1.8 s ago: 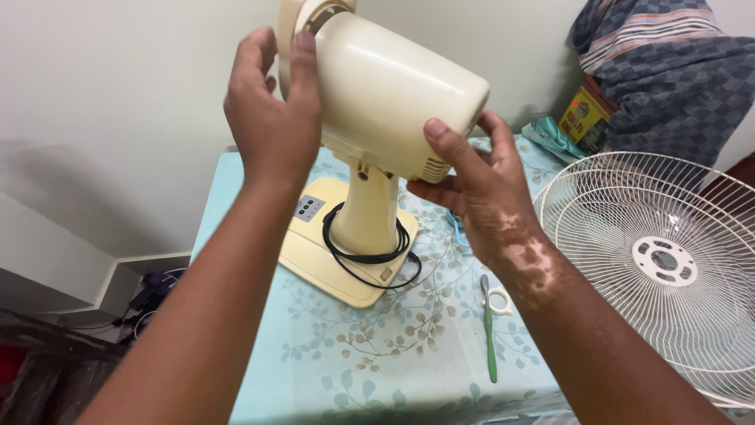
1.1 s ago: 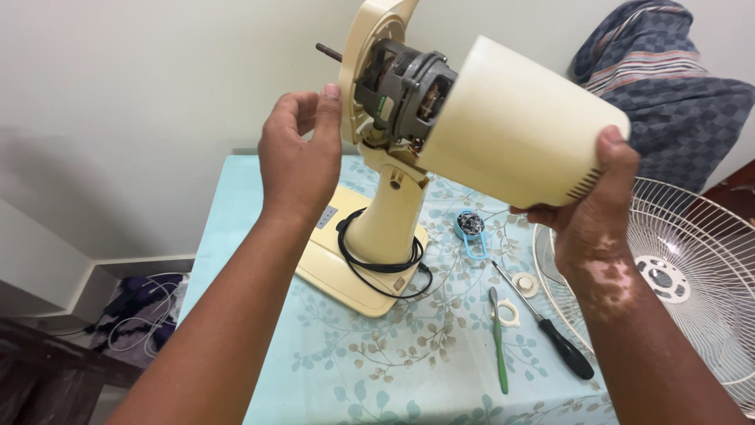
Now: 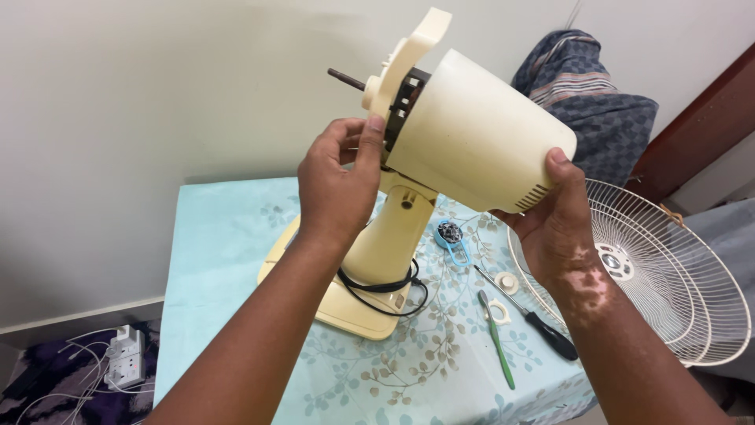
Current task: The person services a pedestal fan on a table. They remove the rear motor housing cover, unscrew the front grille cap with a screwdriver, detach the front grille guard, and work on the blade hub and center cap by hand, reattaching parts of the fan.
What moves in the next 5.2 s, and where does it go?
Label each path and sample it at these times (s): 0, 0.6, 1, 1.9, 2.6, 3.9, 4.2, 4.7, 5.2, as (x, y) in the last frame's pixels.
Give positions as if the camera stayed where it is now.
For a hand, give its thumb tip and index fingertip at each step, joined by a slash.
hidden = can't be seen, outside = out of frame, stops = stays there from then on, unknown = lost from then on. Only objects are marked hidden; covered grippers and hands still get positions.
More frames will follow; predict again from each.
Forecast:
cream motor housing cover: (478, 133) (471, 134) (465, 126) (470, 132) (468, 137) (464, 138) (471, 138) (462, 132) (461, 130)
left hand: (379, 120)/(376, 129) (383, 124)/(383, 139) (376, 115)/(377, 130) (378, 120)/(379, 134) (381, 121)/(382, 135) (373, 141)/(377, 131) (363, 161)/(377, 130) (375, 162)/(381, 129) (378, 133)/(376, 130)
right hand: (556, 156)/(511, 144) (546, 151)/(505, 137) (539, 138)/(497, 132) (546, 146)/(512, 146) (538, 155)/(509, 145) (530, 155)/(498, 145) (540, 162)/(505, 149) (528, 145)/(495, 139) (523, 137)/(496, 135)

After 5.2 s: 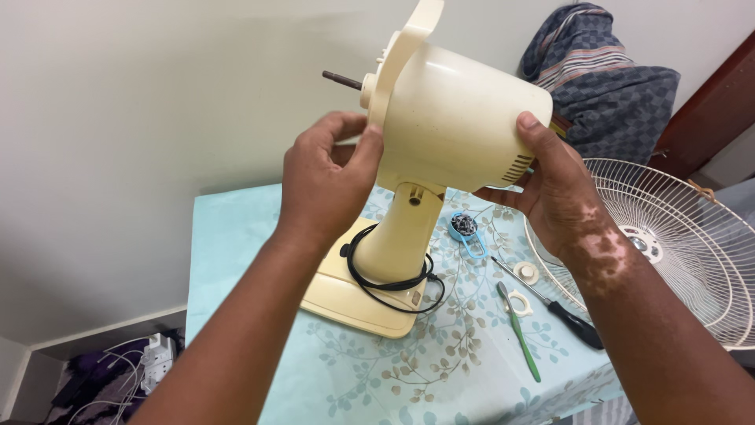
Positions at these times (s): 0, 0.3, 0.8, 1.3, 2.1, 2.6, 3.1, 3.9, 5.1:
cream motor housing cover: (462, 120) (471, 117) (486, 112) (483, 114) (490, 124) stops
cream fan body with base: (407, 224) (412, 223) (439, 218) (443, 222) (433, 218) (409, 225) stops
left hand: (376, 131)/(375, 128) (418, 91)/(385, 74) (461, 78)/(423, 66) (452, 111)/(394, 95) (515, 209)/(476, 207) (482, 255)/(481, 257) (455, 272)/(449, 271) (444, 275)/(445, 277) (444, 276)/(443, 278)
right hand: (527, 123)/(501, 122) (572, 110)/(528, 106) (574, 107)/(539, 106) (587, 109)/(547, 105) (582, 144)/(556, 161) (514, 227)/(505, 229) (455, 273)/(453, 269) (438, 281)/(437, 279) (441, 286)/(443, 290)

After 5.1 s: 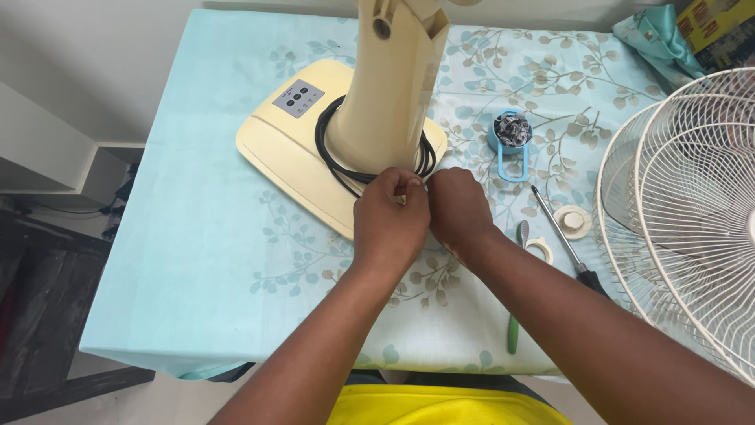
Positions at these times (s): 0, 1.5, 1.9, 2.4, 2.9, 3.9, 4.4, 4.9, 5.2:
black-handled screwdriver: (579, 266) (579, 266) (579, 266) (575, 262) (573, 268) (552, 276) (560, 237) (599, 194) (616, 188)
small dark screw: hidden (739, 28) (676, 143) hidden hidden hidden hidden hidden hidden
left hand: (415, 180)/(419, 184) (734, 0)/(729, 40) (659, 134)/(650, 139) (542, 217)/(538, 214) (541, 227)/(541, 224) (542, 223)/(538, 221) (535, 194)/(534, 193) (583, 132)/(577, 131) (622, 80)/(603, 89)
right hand: (427, 198)/(430, 204) outside/(720, 48) (703, 156)/(674, 158) (602, 305)/(620, 292) (586, 319)/(616, 287) (578, 314)/(598, 321) (625, 294)/(628, 290) (692, 268)/(696, 259) (723, 269)/(724, 261)

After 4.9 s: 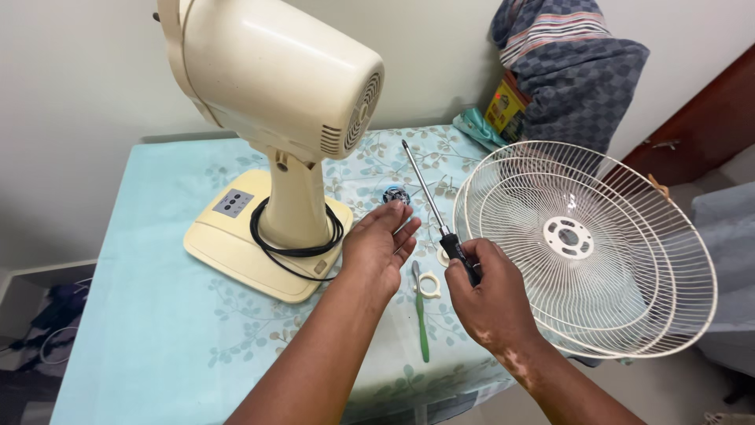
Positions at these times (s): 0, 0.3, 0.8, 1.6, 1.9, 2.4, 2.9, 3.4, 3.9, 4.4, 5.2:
black-handled screwdriver: (446, 234) (446, 232) (507, 232) (562, 223) (561, 218) (557, 213) (551, 210) (551, 210) (539, 207) (546, 201) (557, 191)
small dark screw: hidden hidden hidden (379, 123) (375, 120) (373, 118) (375, 118) (377, 120) (375, 119) (404, 121) (404, 119)
left hand: (398, 206)/(398, 205) (398, 184)/(396, 186) (396, 153)/(393, 151) (367, 117)/(365, 120) (365, 116)/(363, 119) (364, 116)/(361, 119) (366, 117)/(361, 119) (368, 119)/(363, 119) (369, 124)/(364, 120) (368, 125)/(362, 132) (335, 138)/(366, 129)
right hand: (452, 264)/(458, 260) (453, 261)/(459, 257) (503, 259)/(502, 254) (545, 248)/(540, 235) (546, 244)/(536, 225) (543, 238)/(533, 217) (540, 237)/(529, 218) (539, 237)/(529, 219) (536, 231)/(522, 228) (533, 222)/(519, 223) (539, 199)/(532, 218)

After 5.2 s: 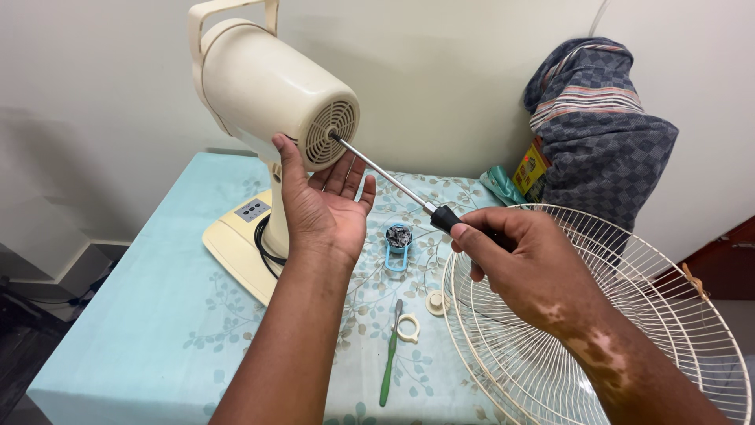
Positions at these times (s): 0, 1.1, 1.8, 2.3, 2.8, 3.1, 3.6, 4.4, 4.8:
black-handled screwdriver: (432, 210) (432, 213) (430, 210) (434, 206) (426, 212) (427, 212) (433, 207) (437, 204) (444, 198)
left hand: (274, 142)/(334, 150) (271, 140)/(331, 151) (268, 136)/(330, 152) (269, 136)/(332, 152) (270, 137)/(332, 151) (269, 135)/(331, 150) (272, 134)/(330, 149) (276, 135)/(335, 149) (371, 132)/(388, 165)
right hand: (452, 229)/(453, 250) (460, 215)/(458, 255) (453, 216)/(449, 250) (457, 221)/(451, 243) (455, 216)/(455, 257) (443, 222)/(456, 240) (465, 212)/(461, 248) (472, 211)/(468, 242) (481, 221)/(481, 223)

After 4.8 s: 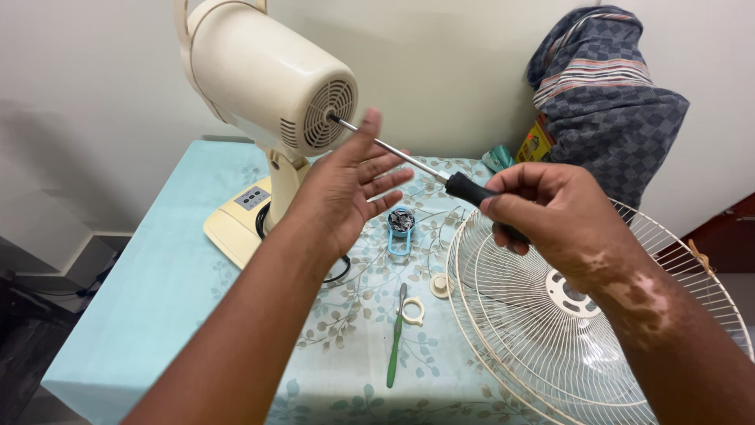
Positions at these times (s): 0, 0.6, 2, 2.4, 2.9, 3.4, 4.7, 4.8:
cream motor housing cover: (272, 77) (272, 77) (272, 77) (272, 77) (272, 77) (272, 77) (287, 98) (291, 97)
cream fan body with base: (285, 187) (285, 187) (285, 187) (285, 187) (285, 187) (283, 186) (286, 212) (286, 214)
black-handled screwdriver: (448, 182) (452, 172) (453, 167) (445, 175) (439, 187) (433, 189) (320, 296) (319, 293)
small dark screw: (334, 117) (334, 118) (335, 119) (335, 119) (336, 120) (337, 122) (327, 156) (328, 154)
left hand: (371, 114)/(389, 149) (364, 107)/(387, 125) (362, 115)/(384, 128) (370, 123)/(385, 149) (268, 96)/(301, 129) (307, 179)/(244, 155) (320, 200)/(320, 161) (319, 201)/(312, 159)
right hand: (487, 205)/(487, 207) (527, 214)/(526, 184) (561, 183)/(529, 221) (485, 201)/(484, 196) (464, 218)/(469, 210) (449, 222)/(457, 213) (305, 358)/(347, 346) (311, 358)/(336, 356)

